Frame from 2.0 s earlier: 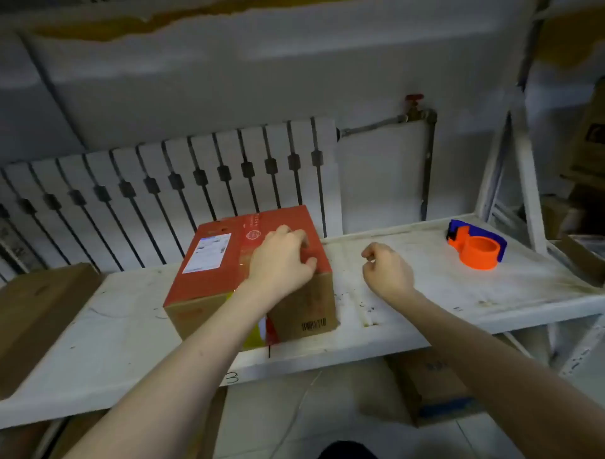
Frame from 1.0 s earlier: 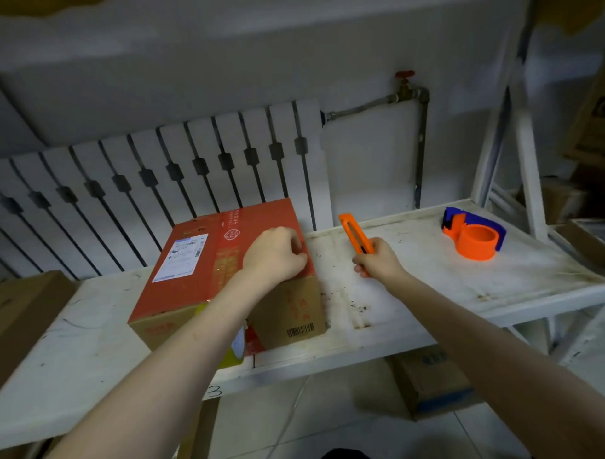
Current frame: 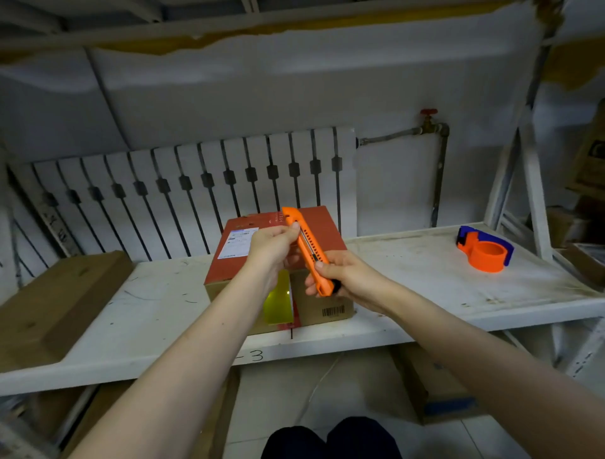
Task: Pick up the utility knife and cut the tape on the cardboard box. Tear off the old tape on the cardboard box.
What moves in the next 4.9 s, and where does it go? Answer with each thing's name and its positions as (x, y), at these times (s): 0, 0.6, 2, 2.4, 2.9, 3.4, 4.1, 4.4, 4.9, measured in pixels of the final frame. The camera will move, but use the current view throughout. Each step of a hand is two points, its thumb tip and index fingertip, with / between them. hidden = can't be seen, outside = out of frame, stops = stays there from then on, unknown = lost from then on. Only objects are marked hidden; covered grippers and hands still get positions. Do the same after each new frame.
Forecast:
orange utility knife: (311, 251) (303, 259) (307, 237) (295, 240) (285, 251) (284, 248) (284, 245) (288, 250) (295, 238)
yellow tape roll: (278, 299) (278, 299) (278, 299) (279, 299) (281, 304) (285, 312) (294, 328) (285, 330) (269, 332)
left hand: (300, 224)/(305, 235) (295, 236)/(298, 246) (267, 260)/(256, 270) (282, 271)/(283, 279) (281, 275)/(284, 284) (280, 282)/(268, 291) (286, 295)/(276, 302) (284, 295)/(273, 301) (275, 297)/(267, 305)
right hand: (312, 262)/(305, 268) (303, 263)/(300, 273) (309, 241)/(312, 225) (298, 247)/(305, 241) (288, 260)/(296, 247) (289, 256)/(295, 242) (288, 252)/(294, 240) (290, 250)/(301, 246) (298, 245)/(302, 244)

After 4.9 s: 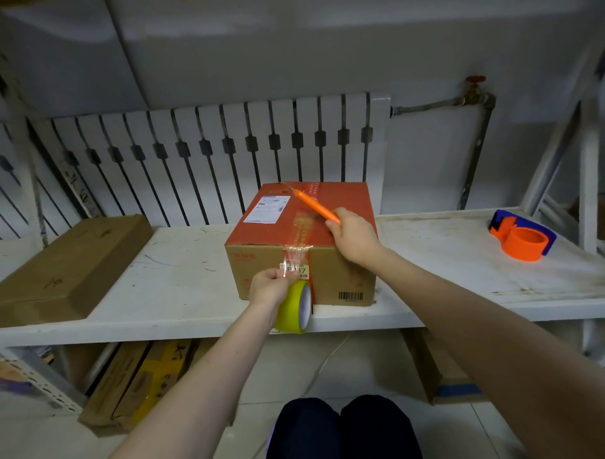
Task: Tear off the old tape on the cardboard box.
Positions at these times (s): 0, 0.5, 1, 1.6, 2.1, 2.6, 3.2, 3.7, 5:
orange utility knife: (323, 211) (317, 222) (328, 248) (339, 256) (332, 260) (330, 261) (334, 262) (346, 222) (347, 217)
left hand: (300, 271)/(292, 279) (302, 270)/(292, 278) (304, 272)/(296, 278) (303, 276)/(292, 280) (302, 275)/(289, 276) (302, 274)/(290, 275) (302, 275)/(289, 277) (303, 276)/(288, 278) (306, 273)/(303, 272)
right hand: (327, 219)/(330, 218) (321, 228)/(323, 224) (326, 249)/(332, 250) (337, 252)/(340, 250) (332, 254)/(342, 255) (329, 255)/(339, 254) (340, 252)/(357, 258) (351, 222)/(347, 205) (342, 242)/(322, 232)

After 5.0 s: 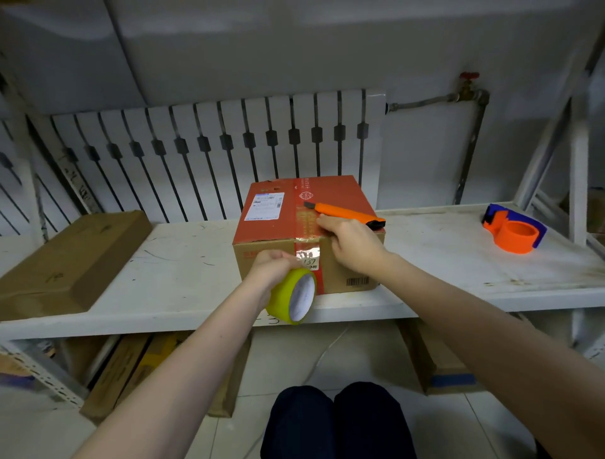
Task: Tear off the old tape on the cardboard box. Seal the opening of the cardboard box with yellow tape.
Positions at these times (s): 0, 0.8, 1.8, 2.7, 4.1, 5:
yellow tape roll: (292, 295) (305, 218) (262, 205) stops
left hand: (302, 264)/(299, 263) (302, 199)/(282, 183) (298, 217)/(300, 211) (299, 243)/(304, 230) (291, 264)/(302, 227) (300, 255)/(302, 226)
right hand: (337, 234)/(318, 225) (331, 202)/(316, 183) (329, 231)/(321, 230) (307, 240)/(322, 232) (297, 249)/(317, 223) (312, 262)/(324, 237)

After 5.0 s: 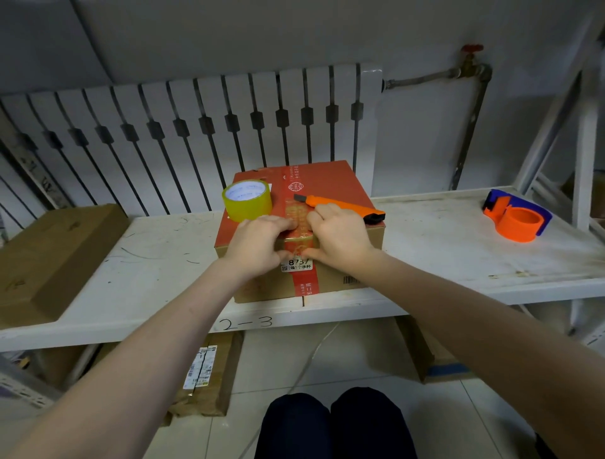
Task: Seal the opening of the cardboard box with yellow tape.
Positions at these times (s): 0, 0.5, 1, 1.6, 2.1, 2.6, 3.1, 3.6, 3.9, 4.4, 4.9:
yellow tape roll: (248, 201) (248, 201) (248, 201) (253, 197) (295, 194) (298, 212) (299, 222) (316, 210) (316, 216) (325, 209) (324, 206)
left hand: (293, 255)/(294, 221) (292, 250)/(295, 224) (289, 251)/(297, 224) (245, 216)/(248, 200) (298, 216)/(296, 200) (310, 223)/(309, 212) (306, 221)/(313, 206) (307, 215)/(324, 212) (309, 205)/(315, 207) (320, 216)/(331, 211) (321, 201)/(324, 204)
right hand: (306, 261)/(319, 233) (316, 263)/(322, 234) (312, 254)/(320, 231) (307, 233)/(312, 225) (315, 191)/(324, 158) (307, 218)/(307, 176) (323, 232)/(308, 227) (326, 193)/(314, 208) (323, 206)/(310, 215) (340, 206)/(337, 207) (338, 196)/(336, 203)

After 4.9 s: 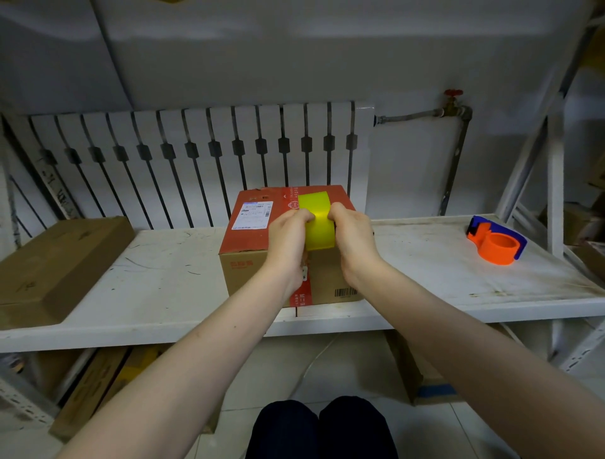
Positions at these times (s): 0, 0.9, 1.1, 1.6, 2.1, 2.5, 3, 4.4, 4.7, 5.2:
yellow tape roll: (317, 221) (319, 215) (319, 215) (319, 208) (324, 213) (321, 210) (319, 212) (317, 227) (326, 230) (321, 240)
left hand: (314, 217)/(316, 218) (316, 222)/(313, 220) (317, 224)/(319, 219) (311, 210)/(319, 204) (319, 219)/(326, 209) (317, 221)/(318, 209) (314, 200)/(317, 205) (332, 209)/(324, 212) (325, 236)/(322, 227) (325, 236)/(317, 228)
right hand: (328, 213)/(327, 219) (330, 212)/(326, 223) (331, 212)/(315, 221) (329, 196)/(313, 197) (337, 200)/(321, 199) (334, 207)/(312, 205) (329, 206)/(312, 196) (340, 218)/(339, 210) (340, 210)/(341, 203) (324, 222)/(334, 223)

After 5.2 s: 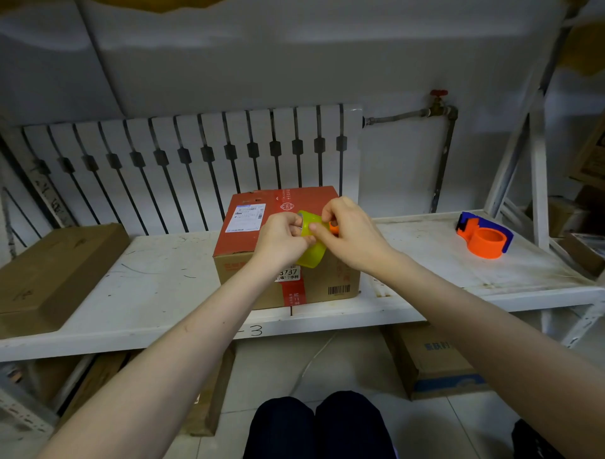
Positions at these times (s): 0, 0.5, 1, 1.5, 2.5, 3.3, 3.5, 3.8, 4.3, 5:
yellow tape roll: (311, 239) (323, 239) (319, 268) (339, 282) (319, 301) (322, 306) (323, 302) (319, 299) (322, 302) (331, 306)
left hand: (315, 235)/(308, 228) (335, 254)/(321, 255) (323, 235)/(314, 253) (320, 228)/(319, 227) (312, 250)/(317, 250) (310, 251)/(301, 247) (310, 251)/(308, 247) (311, 247)/(318, 243) (316, 253)/(317, 244) (320, 257)/(321, 256)
right hand: (313, 222)/(322, 222) (335, 209)/(333, 195) (322, 207)/(324, 198) (331, 215)/(334, 204) (332, 255)/(345, 249) (337, 252)/(337, 250) (343, 253)/(334, 254) (336, 253)/(328, 246) (333, 253)/(331, 240) (336, 256)/(333, 256)

